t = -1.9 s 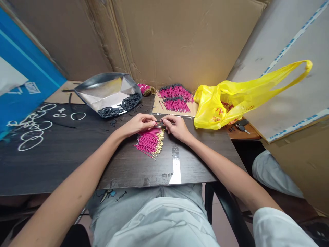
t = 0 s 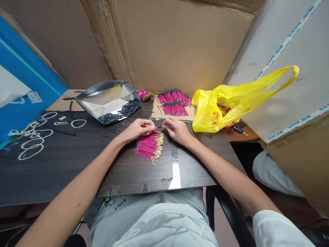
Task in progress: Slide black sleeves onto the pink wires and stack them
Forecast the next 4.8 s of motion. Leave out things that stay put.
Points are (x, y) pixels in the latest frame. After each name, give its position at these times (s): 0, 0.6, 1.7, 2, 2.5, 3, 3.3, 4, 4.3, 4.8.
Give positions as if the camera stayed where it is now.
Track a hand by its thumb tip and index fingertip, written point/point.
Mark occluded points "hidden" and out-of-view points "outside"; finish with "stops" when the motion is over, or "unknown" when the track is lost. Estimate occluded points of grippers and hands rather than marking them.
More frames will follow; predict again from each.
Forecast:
small bunch of pink wires: (154, 128) (155, 128) (155, 130) (156, 131) (156, 130) (154, 127) (154, 127) (128, 114) (130, 116) (145, 123)
handful of black sleeves: (163, 126) (161, 127) hidden hidden hidden (161, 126) (161, 126) (154, 113) (155, 115) (157, 119)
left hand: (158, 128)/(154, 132) (159, 130)/(154, 134) (160, 132)/(153, 135) (159, 133)/(156, 135) (159, 132)/(156, 134) (158, 127)/(154, 129) (159, 128)/(155, 129) (135, 111)/(133, 114) (138, 114)/(137, 118) (150, 125)/(148, 129)
right hand: (163, 127)/(163, 128) (160, 128)/(161, 129) (159, 129)/(160, 130) (161, 130)/(160, 130) (161, 127)/(160, 129) (160, 125)/(160, 128) (159, 127)/(161, 130) (157, 115)/(154, 114) (153, 114)/(151, 111) (158, 130)/(156, 129)

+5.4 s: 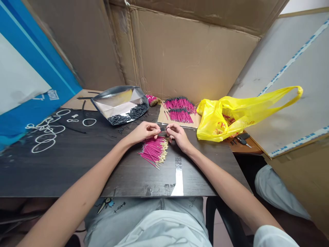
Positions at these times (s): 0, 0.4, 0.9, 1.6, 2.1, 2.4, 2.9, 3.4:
small bunch of pink wires: (159, 131) (158, 130) (158, 130) (160, 130) (162, 129) (163, 127) stops

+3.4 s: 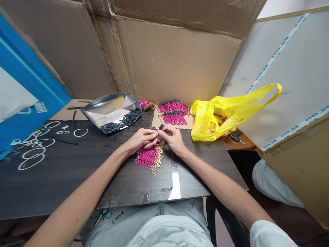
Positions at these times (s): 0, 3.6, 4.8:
small bunch of pink wires: (158, 130) (174, 118) hidden
right hand: (158, 131)/(162, 136) (175, 118)/(176, 118) (176, 119)/(177, 119)

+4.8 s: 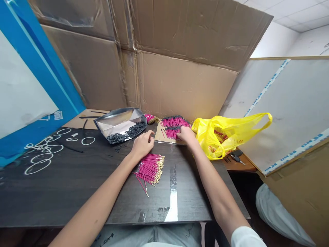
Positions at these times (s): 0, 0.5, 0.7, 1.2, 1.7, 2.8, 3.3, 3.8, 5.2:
small bunch of pink wires: hidden hidden hidden hidden hidden hidden (145, 183) (142, 184) (159, 149)
pink wire with black sleeve: hidden (172, 133) (166, 134) (163, 134) (177, 130) hidden hidden hidden hidden
left hand: (152, 138)/(155, 135) (156, 137)/(158, 131) (161, 137)/(161, 130) (160, 136)/(161, 133) (154, 135)/(155, 129) (150, 145)/(153, 145) (129, 157)/(133, 154) (136, 155)/(135, 156) (158, 153)/(156, 155)
right hand: (179, 134)/(180, 134) (173, 135)/(176, 138) (168, 139)/(171, 141) (165, 142)/(168, 143) (177, 131)/(182, 134) (152, 162)/(159, 161) (148, 192)/(149, 188) (151, 189)/(150, 189) (161, 152)/(159, 151)

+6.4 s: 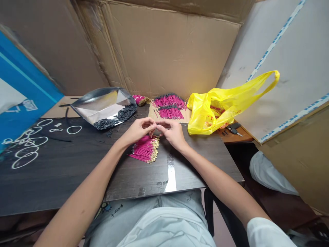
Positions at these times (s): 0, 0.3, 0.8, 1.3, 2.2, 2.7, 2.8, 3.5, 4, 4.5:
small bunch of pink wires: (155, 125) (153, 127) (149, 135) (149, 134) (152, 128) (152, 128) (152, 128) (152, 125) (154, 127) (154, 128)
left hand: (159, 126)/(156, 129) (156, 130)/(154, 132) (151, 139)/(150, 137) (152, 137)/(149, 138) (154, 130)/(151, 134) (155, 128)/(154, 133) (155, 128)/(154, 132) (155, 126)/(149, 133) (157, 128)/(153, 133) (158, 130)/(153, 135)
right hand: (156, 126)/(155, 125) (160, 125)/(159, 125) (167, 129)/(166, 130) (170, 131)/(168, 132) (158, 130)/(159, 131) (159, 125)/(161, 127) (159, 125)/(161, 127) (158, 126)/(159, 128) (160, 125)/(160, 124) (160, 125)/(160, 125)

